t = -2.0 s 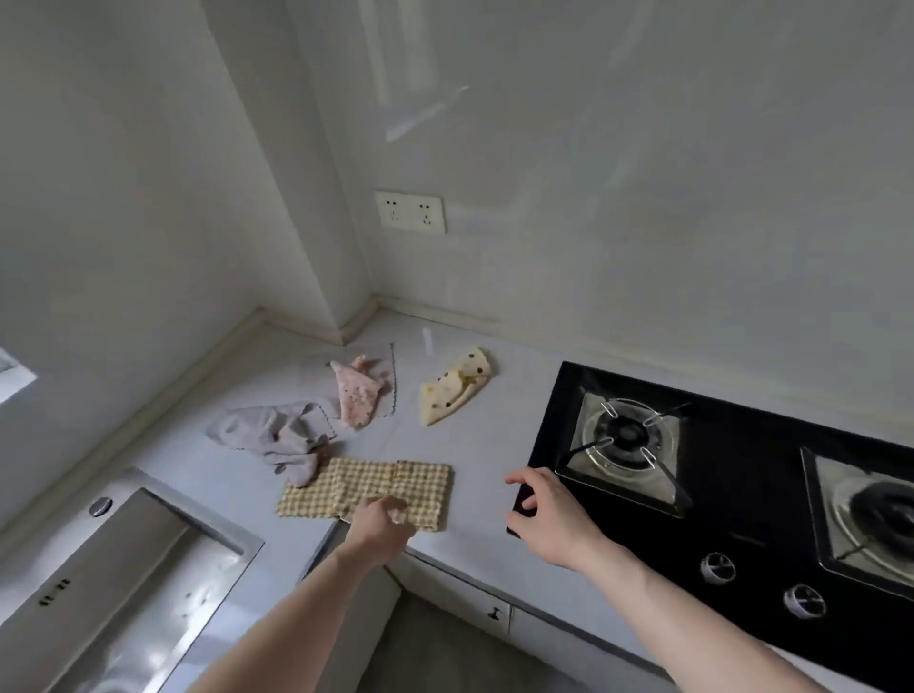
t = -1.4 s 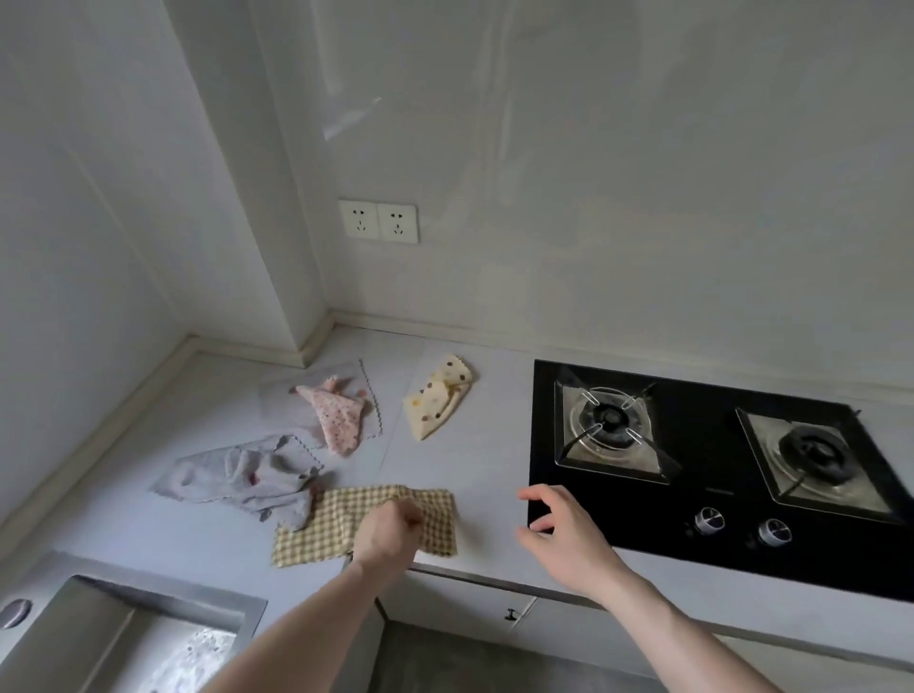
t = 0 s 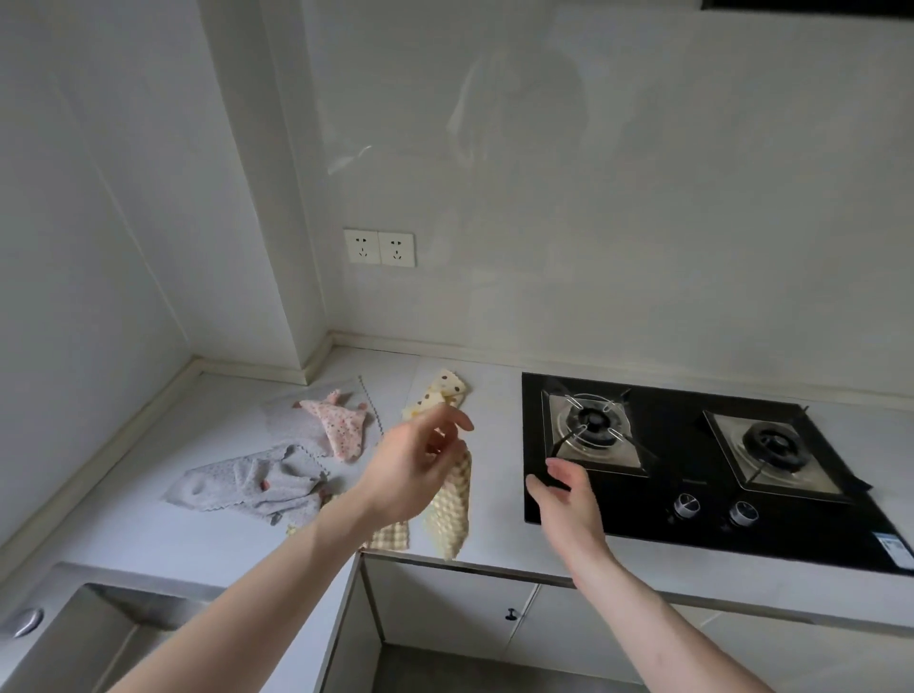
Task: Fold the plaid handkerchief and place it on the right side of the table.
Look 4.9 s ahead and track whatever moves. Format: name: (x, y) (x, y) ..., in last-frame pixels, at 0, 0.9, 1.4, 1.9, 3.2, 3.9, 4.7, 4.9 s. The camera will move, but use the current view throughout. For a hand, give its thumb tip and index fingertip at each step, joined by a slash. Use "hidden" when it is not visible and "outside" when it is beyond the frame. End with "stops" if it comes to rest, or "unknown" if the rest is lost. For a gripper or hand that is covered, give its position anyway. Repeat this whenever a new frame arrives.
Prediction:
yellow plaid handkerchief: (448, 503) (499, 500) (508, 503) (508, 489) (506, 433) (519, 523) (530, 547) (534, 539)
left hand: (459, 439)/(469, 429) (459, 474)/(443, 471) (458, 452)/(455, 454) (491, 443)/(480, 458) (451, 403)/(451, 404) (478, 531)/(474, 532) (486, 547)/(485, 548) (490, 526)/(490, 525)
right hand: (531, 475)/(546, 458) (517, 457)/(511, 471) (538, 450)/(529, 455) (552, 451)/(543, 456) (567, 434)/(562, 427) (560, 549)/(561, 540) (577, 559)/(580, 561) (585, 542)/(586, 540)

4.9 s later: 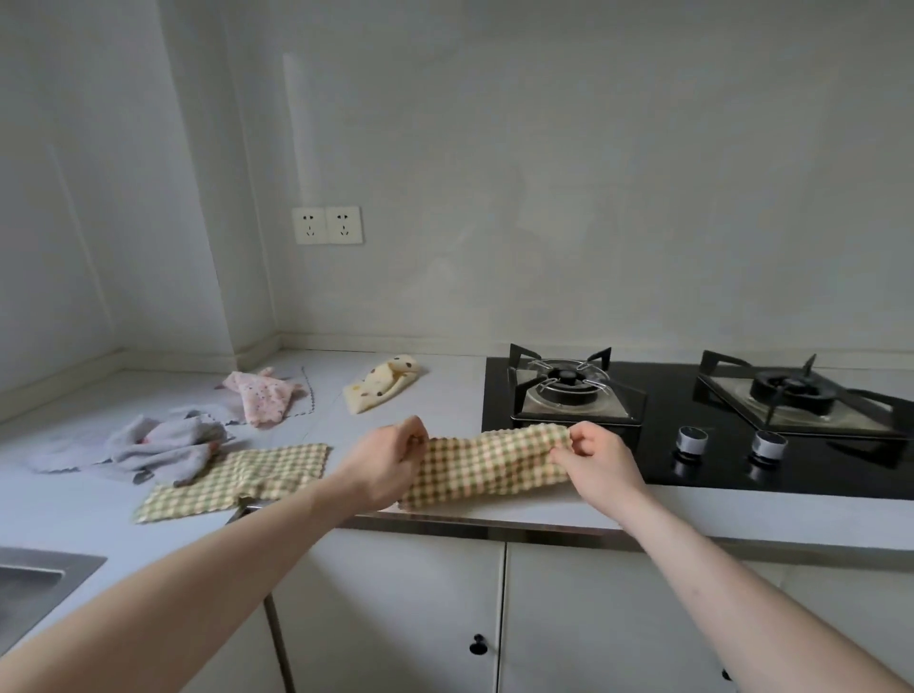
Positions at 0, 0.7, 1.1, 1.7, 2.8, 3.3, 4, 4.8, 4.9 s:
yellow plaid handkerchief: (486, 464) (491, 458) (493, 465) (485, 472) (458, 483) (447, 461) (439, 446) (441, 452) (441, 454)
left hand: (421, 441)/(423, 444) (431, 436)/(430, 426) (429, 443)/(428, 448) (414, 448)/(414, 455) (430, 459)/(430, 452) (424, 443)/(423, 436) (404, 430)/(405, 429) (425, 440)/(410, 447) (425, 444)/(409, 432)
right hand: (552, 455)/(553, 452) (545, 435)/(557, 422) (528, 445)/(554, 454) (512, 429)/(511, 421) (463, 449)/(476, 432) (454, 437)/(448, 432) (463, 430)/(461, 421) (460, 449)/(471, 464) (458, 454)/(471, 463)

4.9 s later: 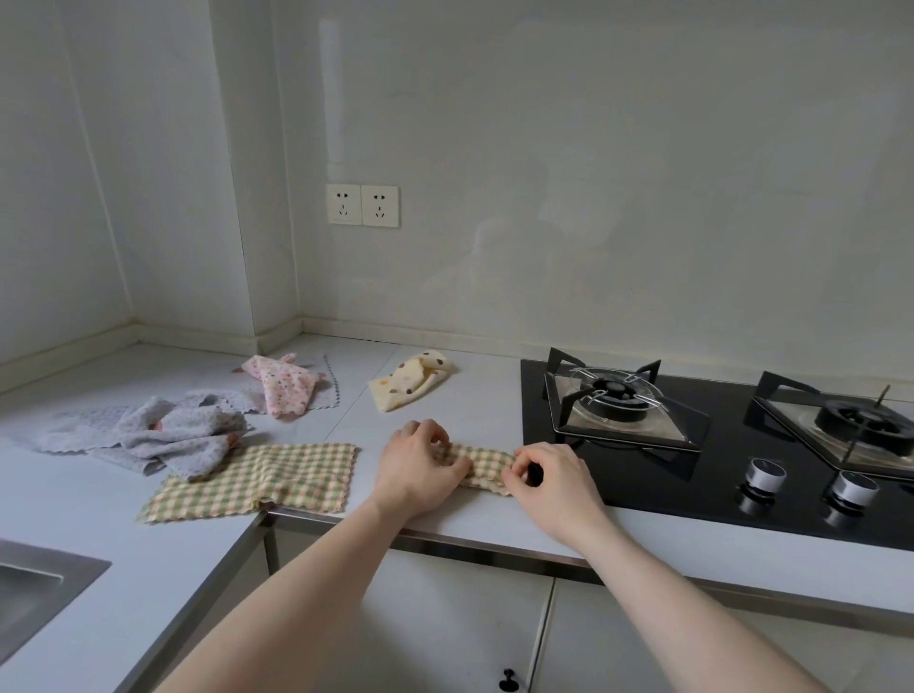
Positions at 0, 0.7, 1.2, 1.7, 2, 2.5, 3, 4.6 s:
yellow plaid handkerchief: (484, 469) (483, 470) (484, 458) (581, 351) (820, 254) outside outside outside
left hand: (466, 456)/(447, 440) (446, 469)/(458, 450) (460, 457)/(452, 458) (548, 342)/(548, 354) (767, 231)/(753, 255) outside outside outside
right hand: (504, 471)/(518, 482) (507, 480)/(510, 465) (508, 478)/(512, 457) (628, 350)/(623, 356) (900, 258)/(878, 268) outside outside outside

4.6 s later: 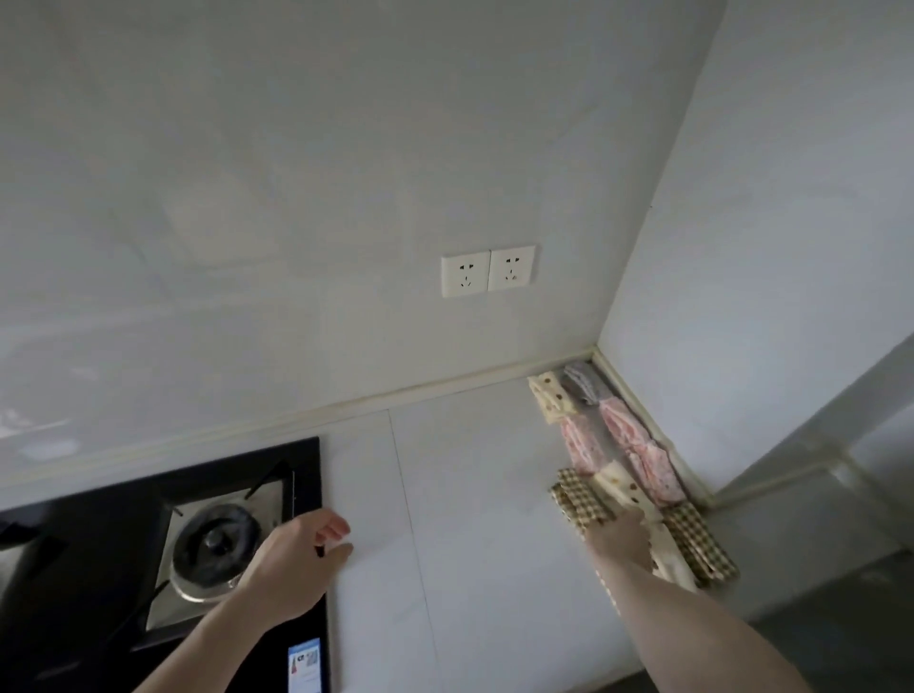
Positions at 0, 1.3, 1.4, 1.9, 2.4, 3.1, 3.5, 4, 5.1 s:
left hand: (347, 547)/(349, 539) outside outside unknown
right hand: (593, 528)/(623, 524) outside outside outside outside outside outside outside outside

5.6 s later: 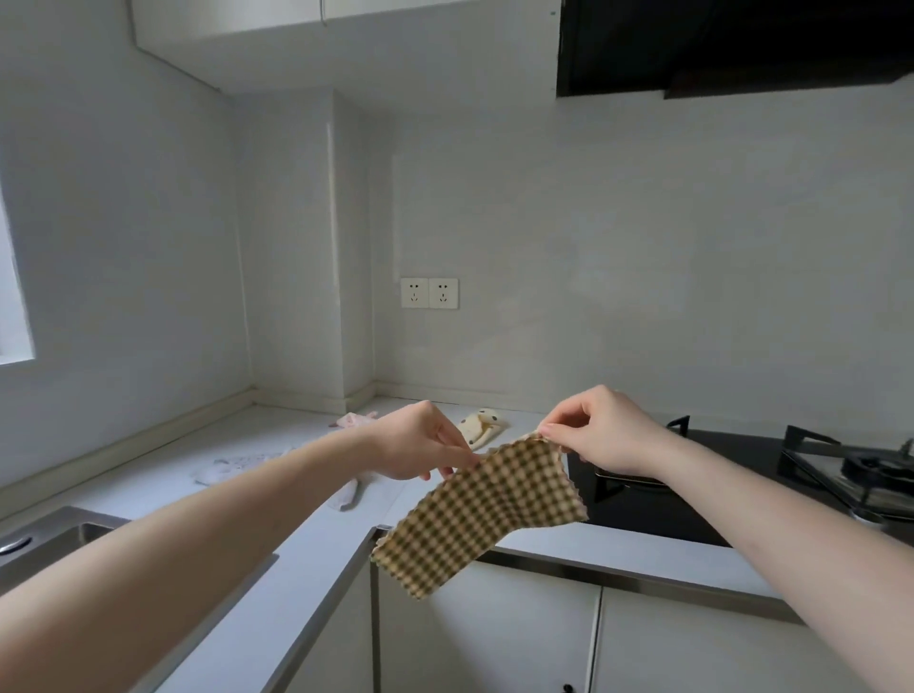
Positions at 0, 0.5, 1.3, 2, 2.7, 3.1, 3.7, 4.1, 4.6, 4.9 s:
yellow plaid handkerchief: (483, 507) (508, 495) (506, 490) (503, 474) (504, 499) (500, 501) (502, 503) (491, 495) (467, 499) (471, 498)
left hand: (480, 453)/(474, 467) (483, 445)/(467, 461) (463, 416)/(459, 421) (456, 414)/(468, 413) (444, 506)/(462, 504) (456, 480)/(453, 475) (456, 489)/(448, 472) (442, 484)/(444, 469) (433, 472)/(437, 464) (450, 481)/(442, 464)
right hand: (541, 426)/(541, 440) (554, 404)/(550, 416) (575, 397)/(568, 407) (577, 424)/(566, 428) (564, 493)/(557, 501) (543, 481)/(549, 485) (544, 489)/(546, 496) (519, 456)/(525, 452) (460, 466)/(463, 460) (483, 466)/(499, 455)

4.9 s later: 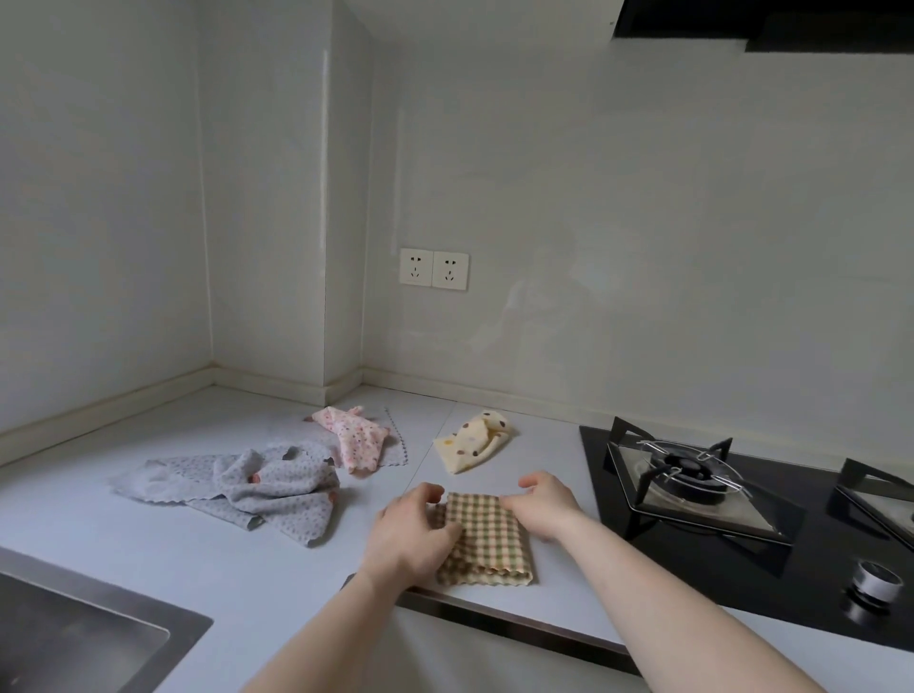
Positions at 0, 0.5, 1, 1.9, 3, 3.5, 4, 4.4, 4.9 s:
yellow plaid handkerchief: (483, 539) (490, 540) (496, 529) (490, 545) (495, 552) (613, 421) outside outside outside
left hand: (457, 515)/(444, 488) (463, 526)/(449, 487) (469, 524)/(448, 494) (450, 514)/(451, 507) (473, 535)/(465, 534) (567, 391)/(548, 396) outside/(900, 348) outside outside
right hand: (499, 497)/(517, 480) (499, 514)/(503, 513) (515, 517)/(515, 509) (509, 557)/(494, 560) (531, 581)/(504, 529) (665, 441)/(646, 429) outside outside outside

